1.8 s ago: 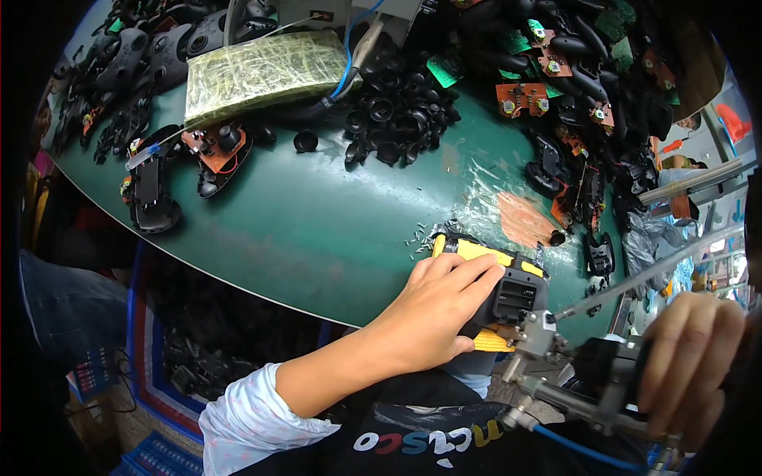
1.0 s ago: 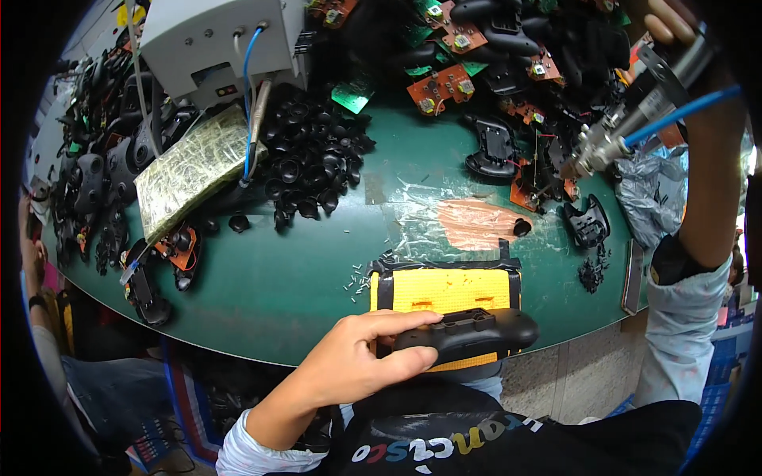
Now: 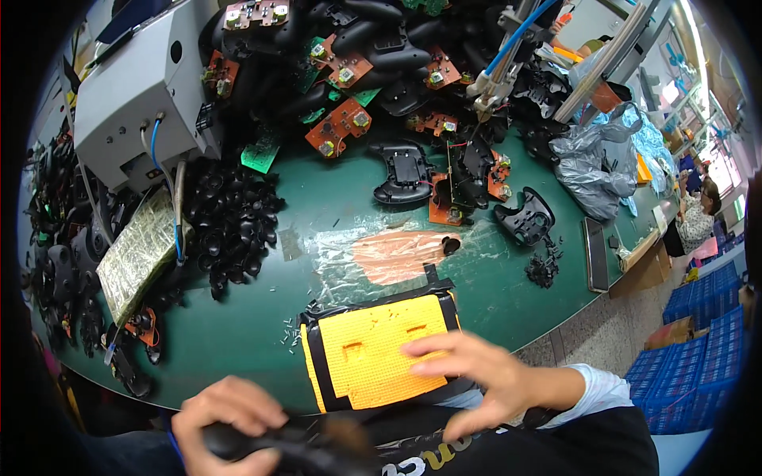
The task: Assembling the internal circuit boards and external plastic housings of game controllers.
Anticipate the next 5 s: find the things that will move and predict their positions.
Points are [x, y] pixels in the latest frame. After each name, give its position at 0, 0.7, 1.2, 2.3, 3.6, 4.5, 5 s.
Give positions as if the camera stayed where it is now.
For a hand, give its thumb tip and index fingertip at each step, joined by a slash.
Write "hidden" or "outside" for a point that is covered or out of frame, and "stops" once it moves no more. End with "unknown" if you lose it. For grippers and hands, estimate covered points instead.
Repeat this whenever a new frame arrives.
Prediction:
black controller back shell: [474, 169] [506, 175] [560, 309] [396, 376] [424, 350] [436, 338] [444, 346]
orange circuit board: hidden hidden [481, 339] [372, 368] [387, 347] [401, 338] [406, 343]
left hand: [299, 455]/[270, 419] [304, 453]/[303, 413] [479, 393]/[463, 315] [396, 374]/[390, 347] [403, 366]/[384, 329] [414, 355]/[393, 321] [401, 361]/[409, 326]
right hand: [441, 421]/[427, 351] [521, 127]/[516, 123] [581, 230]/[567, 217] [383, 350]/[387, 325] [439, 355]/[430, 353] [435, 349]/[437, 336] [425, 376]/[402, 297]

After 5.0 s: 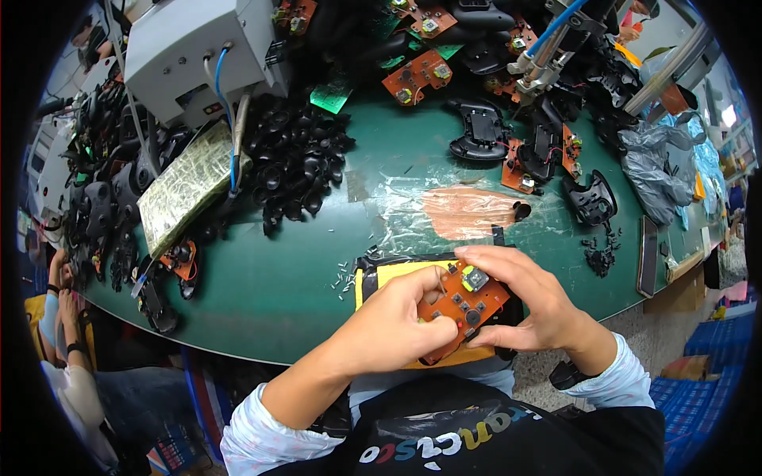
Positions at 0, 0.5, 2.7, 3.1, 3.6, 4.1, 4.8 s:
black controller back shell: [500, 315] [476, 328] [468, 304] [465, 308] stops
orange circuit board: [462, 307] [485, 267] [470, 301] stops
black thumbstick cap: [522, 211] [522, 211] [528, 248] [512, 273] [519, 289] [497, 294] [497, 295]
black thumbstick cap: hidden hidden hidden hidden [303, 207] [403, 294] [435, 301]
left hand: [455, 326]/[467, 290] [449, 364]/[444, 324] [443, 349]/[468, 303] [459, 353]/[477, 295] [302, 209]/[298, 194] [410, 304]/[402, 259] [441, 315]/[438, 293]
right hand: [474, 346]/[469, 255] [523, 255]/[527, 226] [529, 253]/[533, 241] [517, 284]/[517, 271] [522, 301]/[534, 287] [504, 308]/[508, 298] [507, 312]/[507, 301]

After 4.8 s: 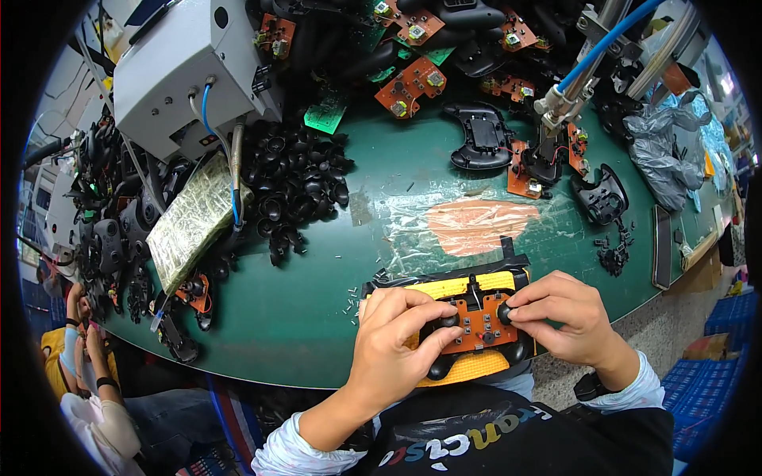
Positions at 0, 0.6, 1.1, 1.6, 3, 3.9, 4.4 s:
black controller back shell: [476, 331] [476, 331] [476, 331] [476, 331] [457, 316] [462, 326] [462, 326]
orange circuit board: [476, 324] [476, 324] [476, 324] [476, 324] [461, 310] [455, 301] [455, 301]
black thumbstick cap: [506, 313] [505, 313] [504, 314] [502, 309] [492, 291] [499, 290] hidden
black thumbstick cap: [446, 319] [447, 324] [448, 326] [448, 325] [419, 314] [435, 310] hidden
black controller front shell: [600, 195] [600, 195] [600, 195] [600, 195] [600, 195] [588, 192] [468, 293]
left hand: [452, 334]/[447, 313] [447, 336]/[449, 318] [449, 339]/[453, 312] [449, 339]/[448, 312] [438, 355]/[428, 306] [388, 320]/[376, 278] [431, 332]/[424, 284]
right hand: [518, 325]/[518, 316] [518, 324]/[515, 314] [515, 326]/[513, 312] [514, 325]/[512, 311] [482, 343]/[485, 284] [639, 224]/[623, 193] [503, 323]/[501, 249]

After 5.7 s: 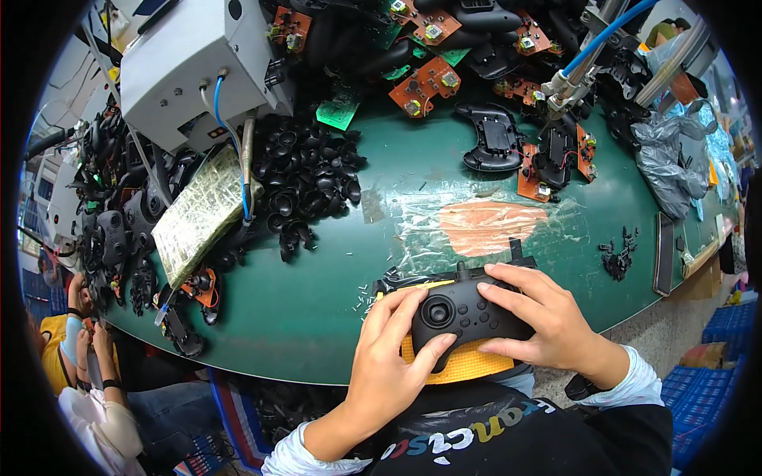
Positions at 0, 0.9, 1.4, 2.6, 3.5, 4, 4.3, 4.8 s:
black controller back shell: [473, 321] [488, 364] [487, 361] [512, 328] [432, 309] [375, 315] [376, 314] [386, 313]
black controller front shell: [473, 309] [495, 364] [494, 368] [507, 348] [419, 328] [357, 336] [358, 335] [370, 332]
left hand: [445, 342]/[422, 290] [475, 379]/[469, 351] [471, 377]/[466, 351] [491, 354]/[491, 329] [399, 335]/[387, 296] [359, 337]/[343, 285] [359, 335]/[342, 285] [367, 337]/[349, 291]
right hand: [487, 344]/[487, 287] [495, 379]/[505, 339] [514, 376]/[523, 322] [521, 319]/[513, 299] [445, 339]/[439, 271] [381, 360]/[364, 288] [383, 360]/[365, 293] [399, 349]/[381, 289]

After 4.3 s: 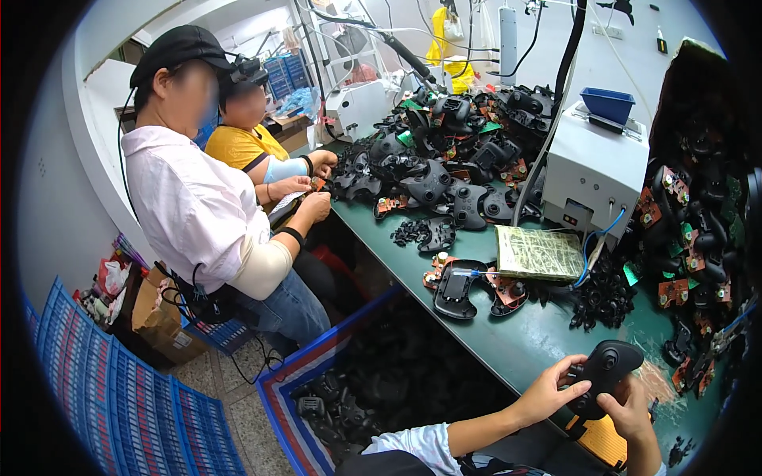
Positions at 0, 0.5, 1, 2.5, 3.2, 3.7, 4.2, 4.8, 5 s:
black controller back shell: [602, 381] [600, 386] [600, 391] [611, 418] [629, 423] [641, 413] [625, 420] stops
black controller front shell: [606, 377] [603, 383] [603, 387] [606, 425] [624, 429] [636, 421] [620, 424] stops
left hand: [587, 386]/[589, 359] [585, 391]/[587, 365] [586, 395]/[588, 370] [589, 429]/[606, 402] [607, 436]/[623, 413] [617, 426]/[635, 412] [598, 432]/[607, 420] [514, 361]/[515, 354] [530, 375]/[532, 369]
right hand: [601, 399]/[605, 367] [599, 404]/[604, 374] [600, 408]/[606, 378] [614, 443]/[630, 416] [624, 446]/[645, 425] [636, 436]/[652, 424] [615, 465]/[631, 448] [633, 441]/[640, 430] [633, 442]/[639, 434]

